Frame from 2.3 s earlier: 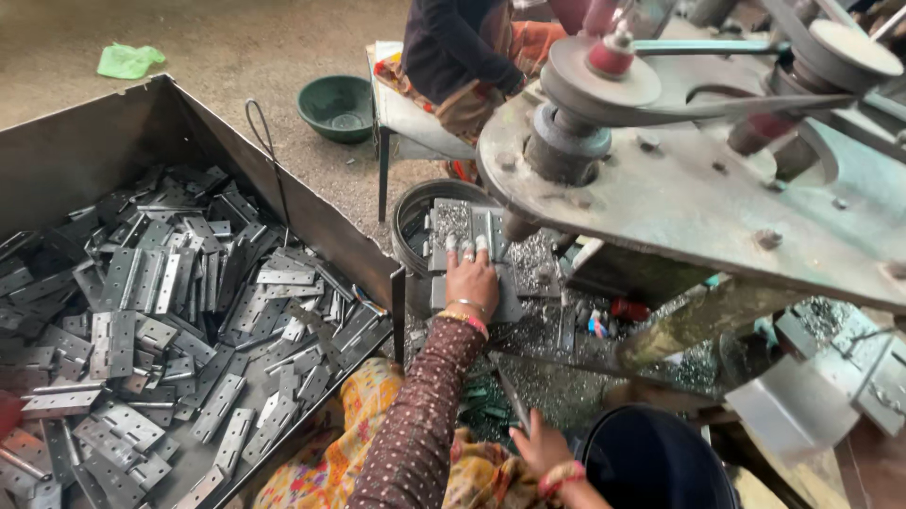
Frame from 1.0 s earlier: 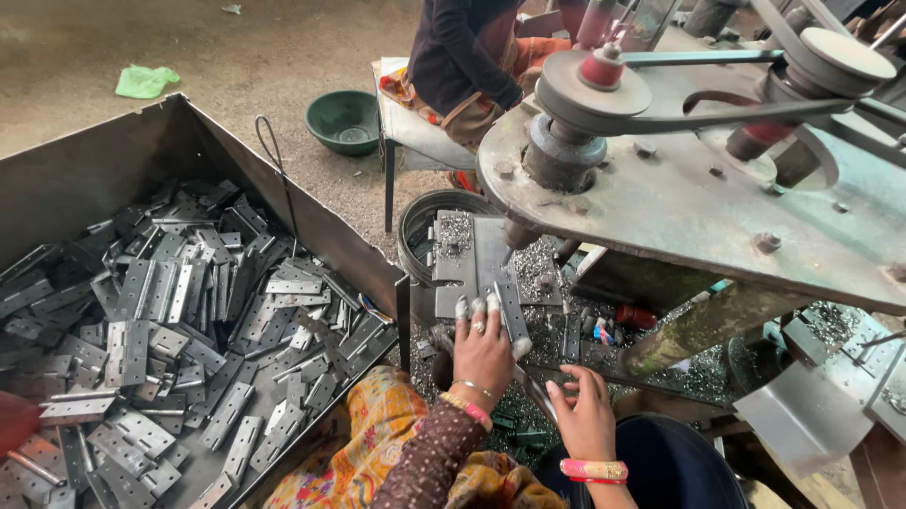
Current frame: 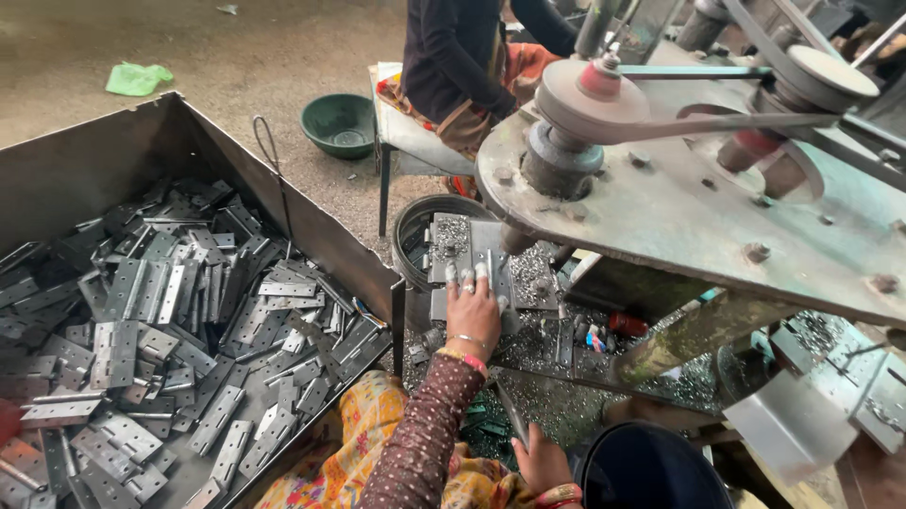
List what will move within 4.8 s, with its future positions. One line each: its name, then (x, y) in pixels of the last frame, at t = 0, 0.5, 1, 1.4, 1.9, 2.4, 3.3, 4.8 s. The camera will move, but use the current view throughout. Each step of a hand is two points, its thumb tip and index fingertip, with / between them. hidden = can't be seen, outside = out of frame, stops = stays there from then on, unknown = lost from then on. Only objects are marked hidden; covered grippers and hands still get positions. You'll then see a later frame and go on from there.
steel hinge: (488, 274) (481, 263) (488, 253) (490, 247) (490, 247) (490, 247) (490, 247) hidden
steel hinge: (127, 437) (127, 437) (127, 437) (127, 437) (79, 492) (363, 301) (495, 290) (492, 259)
metal machine lever handle: (512, 416) (510, 415) (518, 421) (543, 380) (551, 377) (532, 385) (526, 392) (523, 407)
left hand: (496, 295)/(487, 279) (483, 302)/(481, 292) (493, 300)/(490, 291) (322, 376)/(314, 362) (104, 481)/(70, 490) (372, 329)/(369, 312) (496, 320)/(491, 300) (489, 294)/(486, 288)
right hand: (513, 436)/(527, 427) (510, 441)/(526, 434) (520, 442)/(535, 430) (535, 404)/(552, 386) (541, 397)/(556, 367) (534, 411)/(549, 391) (528, 418)/(544, 396) (518, 440)/(538, 423)

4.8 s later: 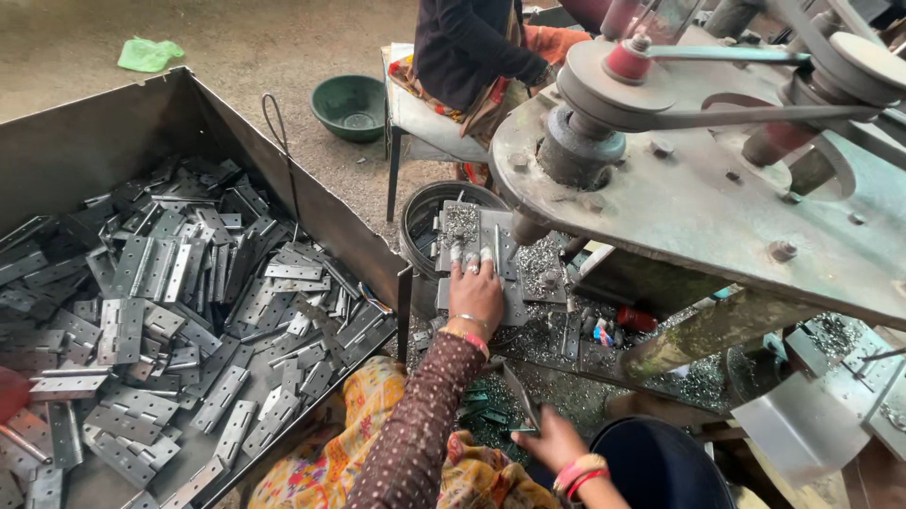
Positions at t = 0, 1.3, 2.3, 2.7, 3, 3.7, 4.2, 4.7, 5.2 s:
steel hinge: (495, 249) (505, 284) (510, 292) (500, 274) (500, 272) (495, 255) (495, 238) (496, 225) (496, 225)
metal machine lever handle: (521, 397) (526, 374) (536, 384) (517, 403) (523, 389) (517, 410) (517, 404) (546, 377) (552, 383)
left hand: (491, 285)/(488, 278) (497, 321)/(494, 307) (514, 316)/(496, 293) (505, 300)/(493, 283) (500, 296)/(495, 283) (495, 289)/(492, 276) (493, 280)/(490, 271) (317, 328)/(303, 313) (155, 389)/(149, 385)
right hand: (515, 430)/(536, 414) (536, 381)/(553, 365) (544, 381)/(556, 369) (515, 424)/(534, 412) (520, 423)/(541, 403) (517, 433)/(537, 418) (514, 430)/(534, 416) (532, 402)/(552, 390) (537, 405)/(555, 384)

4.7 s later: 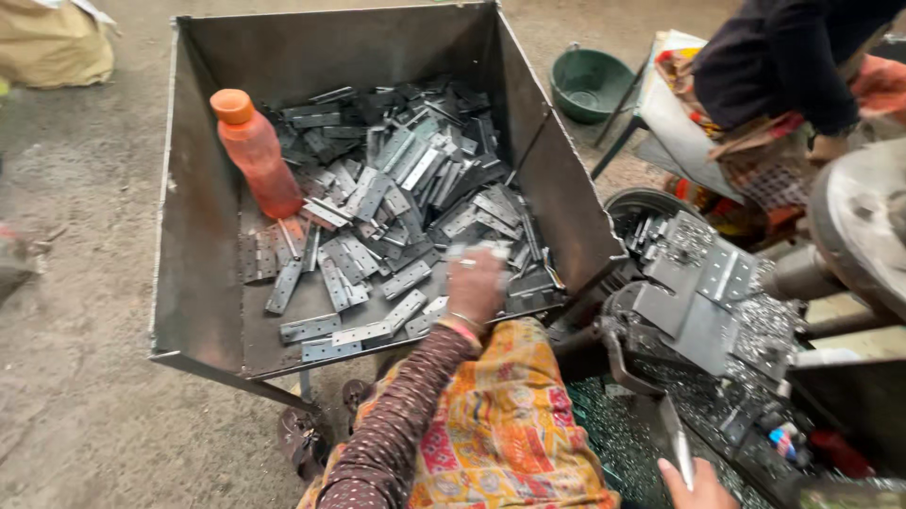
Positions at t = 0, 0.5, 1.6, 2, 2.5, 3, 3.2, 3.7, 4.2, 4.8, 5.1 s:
steel hinge: (351, 257) (345, 257) (729, 325) (733, 315) (731, 310) (735, 302) (730, 301) (744, 273) (753, 276) (747, 283) (762, 366)
metal machine lever handle: (678, 441) (682, 451) (658, 437) (636, 446) (636, 448) (634, 441) (632, 438) (633, 436) (632, 438) (643, 447) (678, 430)
left hand: (489, 274)/(485, 256) (354, 258)/(351, 253) (680, 360)/(677, 338) (678, 351)/(679, 338) (684, 332)/(683, 322) (682, 337)/(679, 333) (680, 338)/(678, 331) (681, 332)/(679, 330) (682, 332)/(681, 329) (692, 324)/(686, 322) (680, 378)/(691, 357)
right hand: (650, 455)/(677, 458) (655, 462)/(683, 454) (643, 458)/(676, 462) (627, 463)/(643, 473) (630, 465)/(651, 469) (623, 465)/(647, 466) (619, 465)/(640, 468) (620, 466)/(640, 469) (616, 466)/(635, 470) (635, 468)/(654, 467) (696, 447)/(722, 441)

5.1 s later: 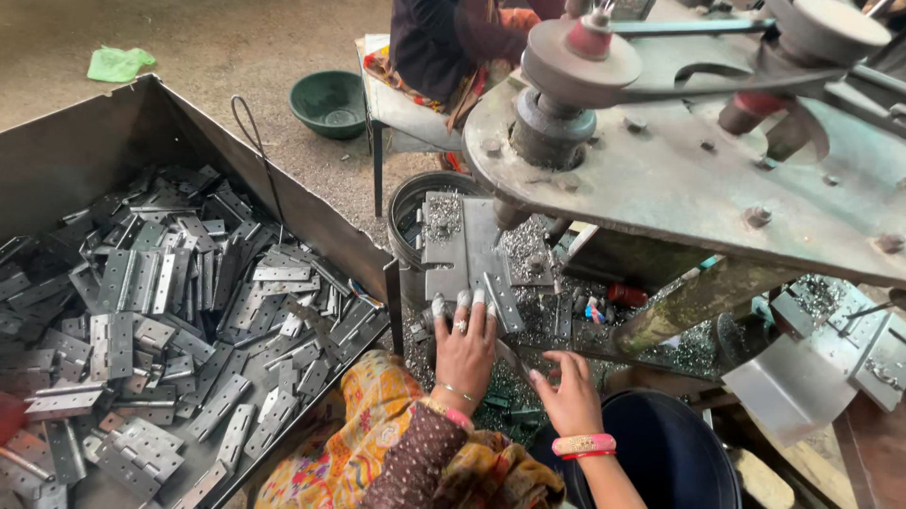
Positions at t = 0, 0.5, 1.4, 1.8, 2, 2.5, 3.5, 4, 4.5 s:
steel hinge: (498, 301) (475, 273) (481, 269) (483, 254) (477, 256) (476, 245) (473, 229) (484, 231) (484, 231)
steel hinge: (136, 455) (136, 455) (136, 455) (136, 455) (136, 455) (136, 455) (136, 455) (136, 455) (101, 461)
metal machine lever handle: (518, 366) (518, 368) (507, 394) (515, 376) (505, 396) (508, 399) (507, 399) (532, 384) (541, 354)
left hand: (489, 329)/(488, 307) (492, 297)/(491, 281) (482, 300)/(474, 281) (484, 283)/(478, 268) (480, 286)/(476, 275) (479, 283)/(477, 274) (480, 272)/(477, 264) (503, 298)/(498, 286) (183, 434)/(157, 433)
right hand: (535, 371)/(548, 353) (535, 377)/(549, 358) (511, 416)/(526, 395) (518, 411)/(534, 392) (509, 419)/(522, 412) (508, 422)/(524, 412) (507, 418)/(522, 406) (513, 410)/(530, 402) (527, 372)/(545, 363)

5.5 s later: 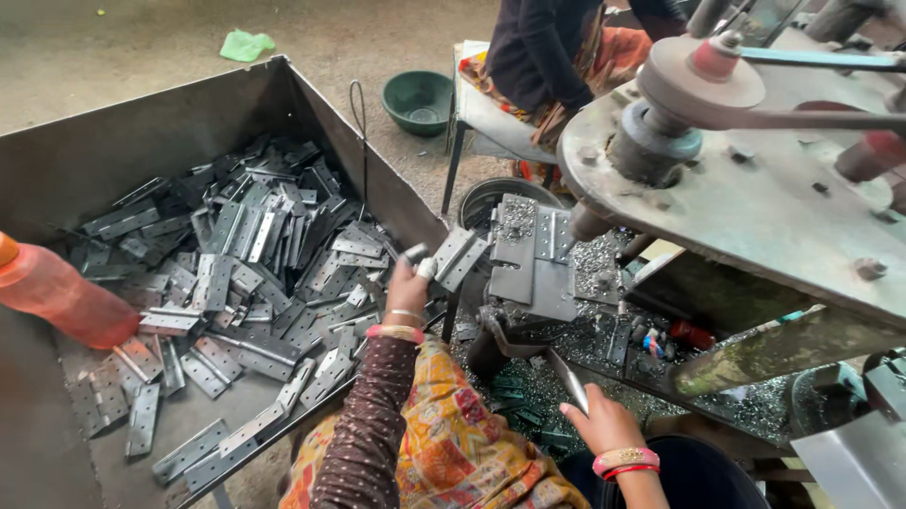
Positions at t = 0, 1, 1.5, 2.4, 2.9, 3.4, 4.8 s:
steel hinge: (457, 259) (564, 294) (564, 259) (554, 242) (555, 231) (578, 317) (557, 272)
metal machine lever handle: (569, 382) (571, 389) (556, 398) (553, 408) (549, 407) (574, 387) (552, 407)
left hand: (431, 255)/(424, 238) (558, 332)/(545, 309) (548, 300)/(545, 288) (546, 279)/(543, 272) (547, 270)/(543, 264) (552, 343)/(549, 320) (553, 300)/(543, 284)
right hand: (564, 407)/(588, 402) (558, 413)/(587, 402) (549, 424)/(567, 417) (550, 427)/(569, 425) (547, 427)/(564, 426) (589, 392)/(610, 372) (547, 432)/(568, 416)

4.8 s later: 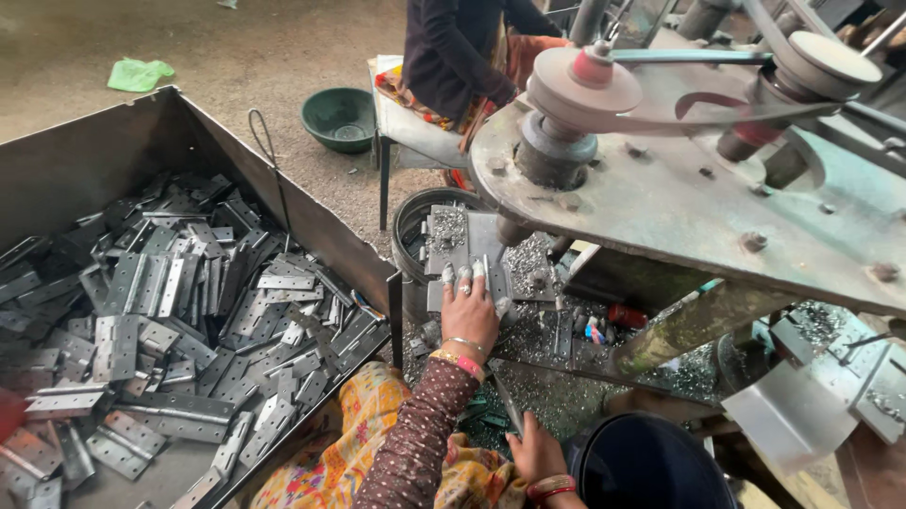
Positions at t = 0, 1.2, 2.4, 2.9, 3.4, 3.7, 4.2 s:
steel hinge: (487, 277) (485, 258) (488, 236) stops
steel hinge: (72, 450) (72, 450) (42, 464) (243, 358) (496, 304) (493, 275) (494, 278)
metal machine lever handle: (510, 407) (517, 401) hidden (522, 374) (521, 386) (521, 383) (518, 407)
left hand: (492, 303)/(482, 289) (487, 294)/(483, 289) (121, 436)/(99, 424) (297, 357)/(288, 334) (495, 333)/(478, 311) (494, 310)/(487, 296) (494, 310)/(488, 293)

